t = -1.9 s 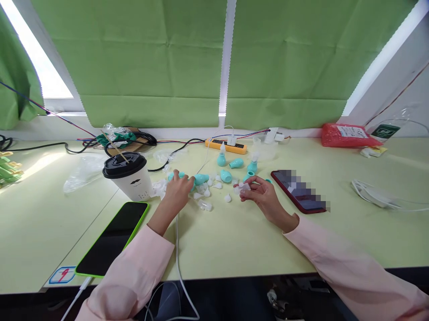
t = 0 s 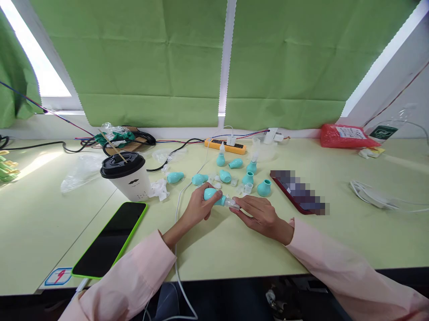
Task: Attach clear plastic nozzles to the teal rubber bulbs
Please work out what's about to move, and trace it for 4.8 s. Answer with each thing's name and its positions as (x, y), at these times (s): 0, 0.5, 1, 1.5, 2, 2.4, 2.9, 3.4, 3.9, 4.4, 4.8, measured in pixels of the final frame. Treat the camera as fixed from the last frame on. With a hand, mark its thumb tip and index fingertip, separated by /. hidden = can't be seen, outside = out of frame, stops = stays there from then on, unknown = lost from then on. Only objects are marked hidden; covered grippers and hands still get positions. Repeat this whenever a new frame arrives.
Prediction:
teal rubber bulb: (214, 196) (214, 193) (215, 194) (214, 192) (204, 192) (205, 195) (207, 198) (208, 197) (211, 198) (210, 199) (224, 193)
clear plastic nozzle base: (231, 203) (233, 201) (235, 202) (233, 197) (221, 188) (225, 194) (227, 197) (225, 200) (227, 200) (227, 201) (240, 186)
clear plastic nozzle tip: hidden hidden hidden hidden hidden (242, 190) (238, 197) (234, 201) (237, 201) (237, 201) (249, 184)
left hand: (222, 192)/(218, 197) (227, 197)/(225, 189) (229, 204)/(225, 191) (230, 200)/(224, 189) (216, 188)/(209, 184) (221, 195)/(220, 188) (224, 198)/(222, 194) (225, 205)/(223, 197) (225, 209)/(225, 194) (228, 208)/(224, 197) (214, 183)/(221, 177)
right hand: (236, 211)/(230, 203) (235, 208)/(234, 199) (235, 208)/(234, 206) (233, 200)/(231, 201) (230, 200)/(223, 195) (238, 198)/(243, 192) (239, 206)/(235, 195) (237, 209)/(234, 203) (239, 210)/(234, 198) (239, 209)/(233, 196) (252, 183)/(248, 180)

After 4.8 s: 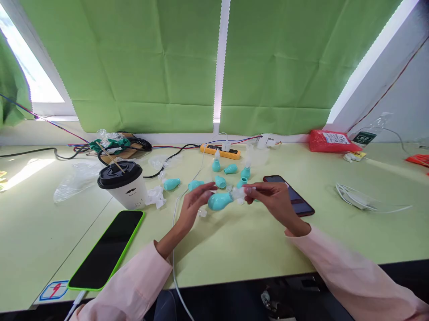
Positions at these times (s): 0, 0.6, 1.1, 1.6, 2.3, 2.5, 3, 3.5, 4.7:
teal rubber bulb: (219, 201) (235, 175) stops
clear plastic nozzle base: (235, 194) (237, 167) hidden hidden hidden hidden hidden hidden hidden
clear plastic nozzle tip: (243, 192) (239, 162) stops
clear plastic nozzle base: hidden hidden hidden hidden hidden hidden hidden (215, 206) (222, 201)
left hand: (210, 191)/(216, 185) (205, 211)/(209, 207) (207, 204)/(209, 201) (199, 201)/(199, 193) (206, 198)/(210, 195) (211, 194)/(215, 191) (209, 192)/(214, 189) (210, 195)/(210, 189) (202, 199)/(200, 198)
right hand: (245, 191)/(242, 188) (237, 160)/(240, 161) (223, 184)/(220, 180) (215, 208)/(211, 201) (207, 224)/(204, 211) (208, 221)/(206, 210) (203, 227)/(203, 218) (215, 210)/(214, 206) (223, 204)/(223, 203)

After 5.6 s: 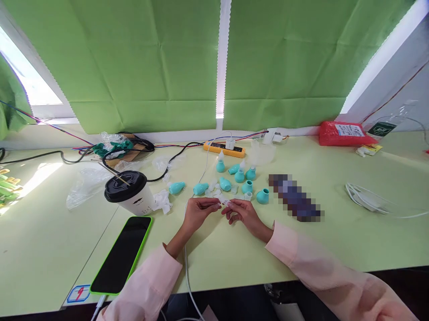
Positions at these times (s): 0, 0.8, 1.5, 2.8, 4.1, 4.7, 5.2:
clear plastic nozzle base: (225, 203) (224, 205) (224, 210) (226, 210) (225, 212) (226, 215) (217, 203)
left hand: (220, 206)/(220, 200) (220, 204)/(221, 205) (219, 207)/(221, 204) (221, 211)/(226, 205) (221, 206)/(225, 201) (226, 217)/(227, 209) (214, 201)/(218, 195)
right hand: (229, 203)/(225, 208) (225, 211)/(224, 213) (226, 213)/(224, 218) (229, 212)/(227, 220) (229, 215)/(230, 223) (232, 215)/(233, 223) (243, 199)/(244, 189)

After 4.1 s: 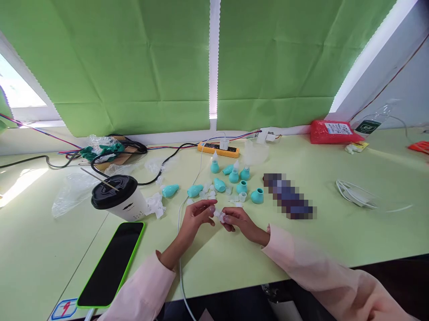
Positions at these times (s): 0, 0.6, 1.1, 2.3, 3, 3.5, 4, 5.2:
teal rubber bulb: (257, 196) (257, 196) (254, 197) (231, 210) (230, 215) (224, 227) (223, 228) (225, 222)
clear plastic nozzle base: (219, 215) (219, 217) (211, 205) (212, 209) (212, 214) (211, 218) stops
left hand: (215, 208)/(219, 203) (220, 220)/(220, 211) (208, 203)/(212, 197) (208, 209)/(215, 202) (208, 199)/(208, 210) (205, 205)/(207, 217) (207, 208)/(210, 218) (209, 206)/(206, 222)
right hand: (223, 217)/(225, 225) (225, 218)/(227, 226) (237, 200)/(238, 190) (230, 224)/(227, 201) (227, 223)/(227, 209) (219, 229)/(218, 223) (216, 231)/(216, 223) (218, 229)/(218, 217)

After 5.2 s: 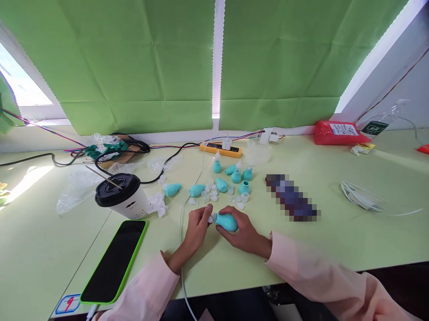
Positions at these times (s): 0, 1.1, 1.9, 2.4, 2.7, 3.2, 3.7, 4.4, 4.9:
teal rubber bulb: (227, 222) (235, 213) (234, 219) (232, 223) (233, 223) (233, 220) (237, 211) (198, 174) (203, 176)
teal rubber bulb: (196, 191) (196, 191) (196, 191) (196, 191) (196, 191) (196, 191) (196, 191) (194, 190) (188, 196)
clear plastic nozzle base: (212, 218) (225, 208) (224, 213) (222, 217) (222, 217) (222, 216) (230, 205) (200, 167) (201, 168)
clear plastic nozzle tip: (192, 202) (192, 202) (214, 208) (215, 212) (216, 214) (216, 211) (223, 200) (200, 163) (202, 165)
left hand: (211, 206)/(208, 222) (190, 200)/(195, 198) (213, 208)/(217, 204) (212, 211)/(215, 210) (213, 214)/(217, 213) (215, 214)/(219, 214) (206, 200)/(208, 193) (194, 199)/(195, 192) (190, 201)/(188, 189)
right hand: (219, 229)/(220, 217) (224, 215)/(225, 215) (223, 218)/(220, 216) (222, 222)/(218, 213) (222, 223)/(218, 214) (223, 221)/(219, 215) (228, 209)/(226, 204) (199, 167)/(200, 165) (204, 169)/(207, 157)

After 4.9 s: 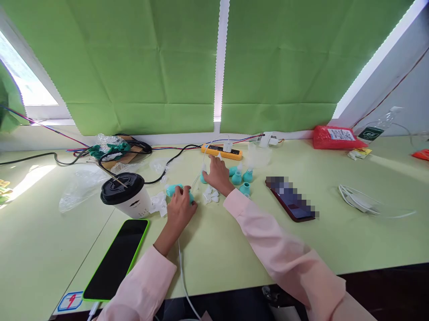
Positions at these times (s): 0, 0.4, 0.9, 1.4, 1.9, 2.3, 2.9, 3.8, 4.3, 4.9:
teal rubber bulb: (245, 190) (245, 190) (245, 190) (245, 190) (245, 190) (245, 190) (245, 190) (244, 188) (248, 180) (230, 215)
clear plastic nozzle base: (206, 197) (209, 194) (213, 190) (219, 205) (219, 207) (219, 209) (217, 205) (214, 206) (217, 205) (209, 214)
left hand: (192, 201)/(190, 189) (193, 202)/(195, 195) (200, 198)/(201, 200) (216, 207)/(219, 203) (215, 210)/(217, 205) (213, 215)/(217, 212) (216, 206)/(216, 193) (216, 206)/(214, 194) (214, 203)/(219, 202) (205, 198)/(204, 211)
right hand: (206, 170)/(209, 158) (209, 203)/(201, 198) (215, 194)/(215, 187) (222, 204)/(218, 201) (222, 205)/(219, 204) (222, 206)/(220, 208) (222, 208)/(220, 205) (245, 183)/(249, 179) (249, 180)/(250, 180) (220, 223)/(219, 210)

